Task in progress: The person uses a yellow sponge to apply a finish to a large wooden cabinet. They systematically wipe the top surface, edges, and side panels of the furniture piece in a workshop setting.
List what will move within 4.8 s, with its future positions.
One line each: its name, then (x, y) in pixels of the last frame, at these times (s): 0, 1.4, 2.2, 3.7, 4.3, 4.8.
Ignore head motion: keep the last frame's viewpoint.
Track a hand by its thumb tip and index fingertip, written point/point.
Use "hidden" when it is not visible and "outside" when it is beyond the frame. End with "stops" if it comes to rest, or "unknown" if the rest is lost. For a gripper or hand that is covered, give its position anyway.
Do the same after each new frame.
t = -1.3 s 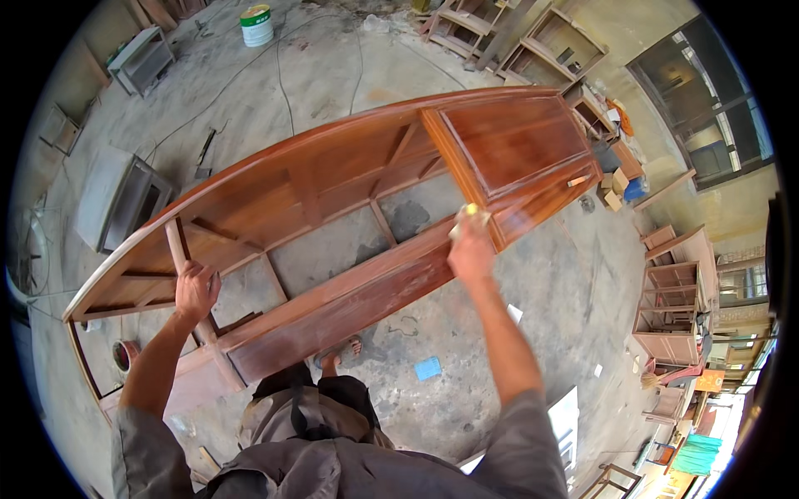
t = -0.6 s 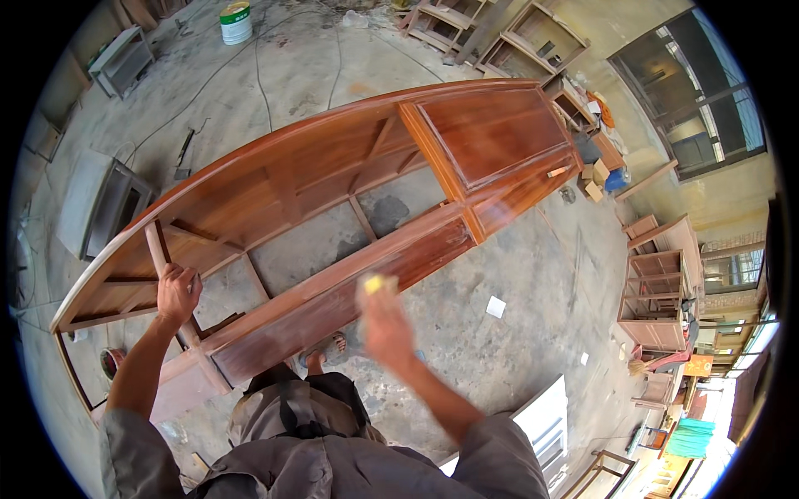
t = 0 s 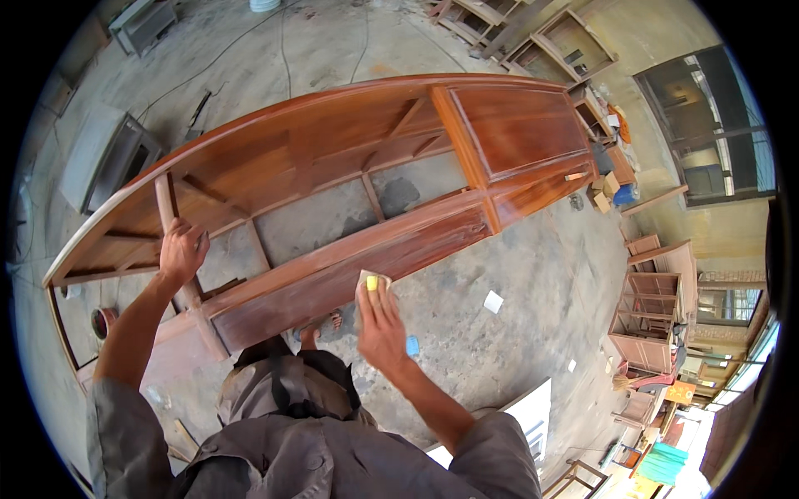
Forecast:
pale yellow sanding sponge: (373, 288) (258, 335) (327, 289) (464, 229) (455, 234) (409, 281)
left hand: (203, 236)/(199, 237) (212, 232)/(209, 235) (207, 233)/(207, 228) (188, 233)/(186, 233) (188, 232)/(183, 230) (398, 271)/(403, 278)
right hand: (371, 308)/(372, 279) (274, 358)/(261, 332) (309, 311)/(322, 280) (440, 247)/(456, 224) (442, 254)/(456, 229) (414, 313)/(417, 280)

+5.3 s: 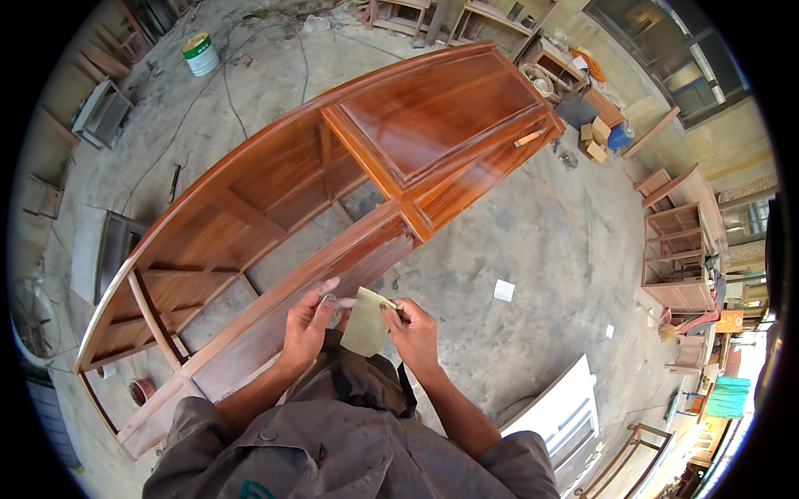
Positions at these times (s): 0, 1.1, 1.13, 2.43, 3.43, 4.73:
pale yellow sanding sponge: (366, 322) (299, 306) (301, 304) (390, 246) (422, 259) (382, 290)
left hand: (333, 303)/(343, 288) (288, 314)/(312, 280) (292, 310)/(317, 277) (379, 258)/(399, 224) (424, 271)/(404, 233) (404, 287)/(376, 269)
right hand: (384, 309)/(386, 307) (374, 343)/(370, 350) (387, 346)/(382, 352) (504, 276)/(529, 224) (440, 131)/(440, 103) (441, 127)/(441, 101)

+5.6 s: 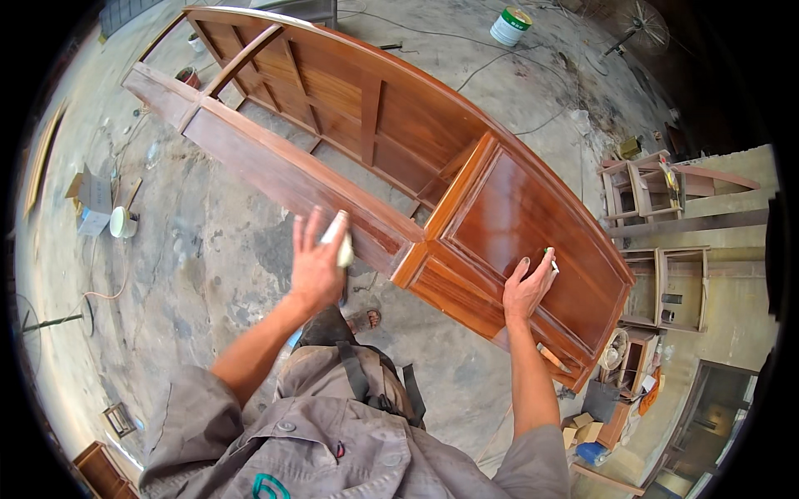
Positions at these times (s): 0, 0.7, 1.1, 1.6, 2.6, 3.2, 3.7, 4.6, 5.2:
pale yellow sanding sponge: (341, 242) (398, 276) (394, 270) (368, 246) (374, 306) (368, 282) (267, 210) (407, 237) (472, 147)
white cigarette: (554, 266) (553, 264) (554, 267) (554, 264) (555, 268) (555, 269) (556, 267) (556, 280) (557, 292)
left hand: (352, 269)/(365, 230) (372, 277)/(392, 241) (373, 268)/(389, 238) (364, 265)/(379, 225) (377, 310)/(389, 273) (352, 279)/(360, 245) (284, 233)/(285, 198) (396, 232)/(442, 226) (459, 149)/(499, 143)
right hand: (524, 261)/(553, 249) (526, 261)/(552, 248) (526, 261)/(553, 248) (525, 262)/(553, 248) (526, 263)/(553, 250) (529, 263)/(554, 249) (528, 262)/(553, 250) (525, 268)/(557, 262) (528, 279)/(560, 275)

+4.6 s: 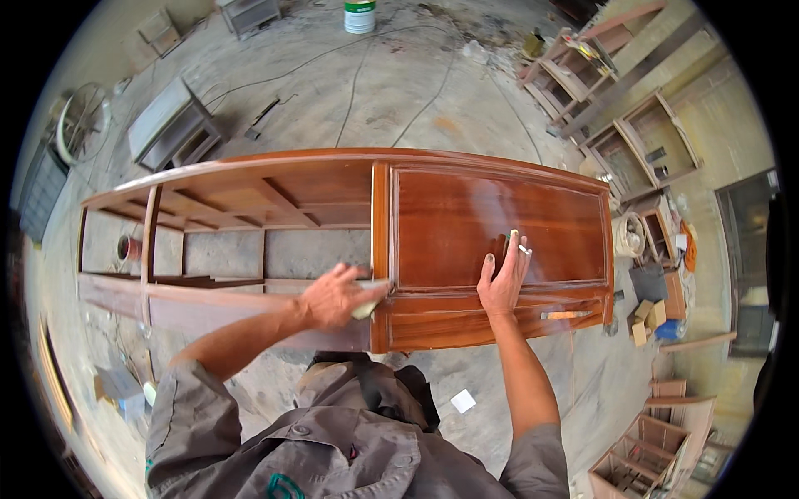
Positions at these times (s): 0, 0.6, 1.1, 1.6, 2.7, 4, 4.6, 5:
pale yellow sanding sponge: (366, 303) (372, 184) (371, 204) (361, 302) (354, 243) (381, 324) (392, 187) (389, 263)
left hand: (356, 303)/(388, 276) (363, 192)/(392, 163) (355, 215)/(391, 192) (353, 285)/(387, 275) (351, 248)/(384, 228) (379, 335)/(379, 298) (391, 207)/(384, 180) (384, 274)/(383, 236)
right hand: (489, 257)/(516, 232) (499, 264)/(526, 242) stops

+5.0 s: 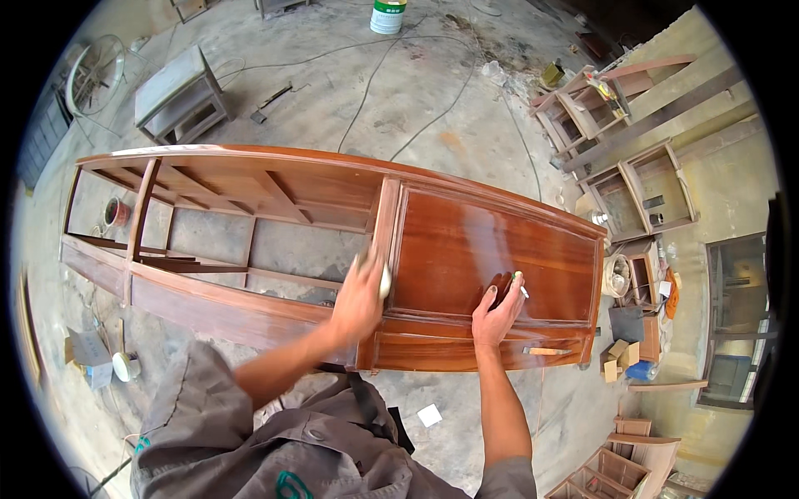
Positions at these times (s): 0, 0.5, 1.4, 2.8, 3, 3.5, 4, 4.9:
pale yellow sanding sponge: (382, 279) (379, 307) (391, 242) (361, 335) (357, 279) (343, 321) (370, 323) (358, 343)
left hand: (375, 289)/(379, 252) (373, 305)/(380, 272) (385, 263)/(393, 236) (350, 337)/(377, 322) (338, 294)/(374, 289) (339, 320)/(371, 318) (364, 325)/(398, 319) (348, 354)/(365, 326)

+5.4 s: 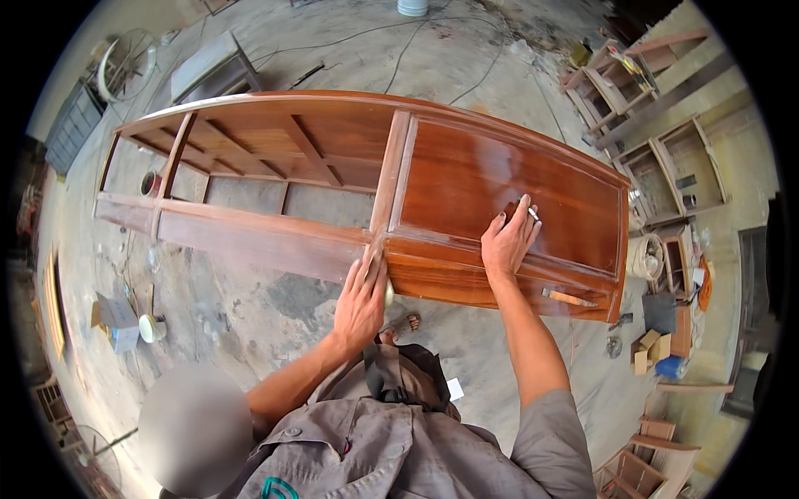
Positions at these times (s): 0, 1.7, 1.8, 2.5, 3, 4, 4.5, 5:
pale yellow sanding sponge: (386, 289) (372, 297) (376, 279) (395, 272) (402, 283) (387, 307) (381, 311) (393, 314)
white cigarette: (534, 215) (533, 214) (534, 214) (530, 217) (529, 213) (532, 215) (559, 390) (546, 486)
left hand: (381, 300)/(380, 264) (368, 305)/(374, 265) (370, 294)/(377, 253) (379, 276)/(401, 248) (392, 291)/(411, 261) (384, 315)/(386, 282) (379, 320)/(384, 286) (376, 316)/(380, 276)
right hand: (502, 215)/(528, 196) (505, 217)/(529, 197) (505, 217)/(529, 196) (500, 219)/(526, 199) (497, 219)/(522, 197) (502, 218)/(528, 197) (514, 426)/(499, 355) outside

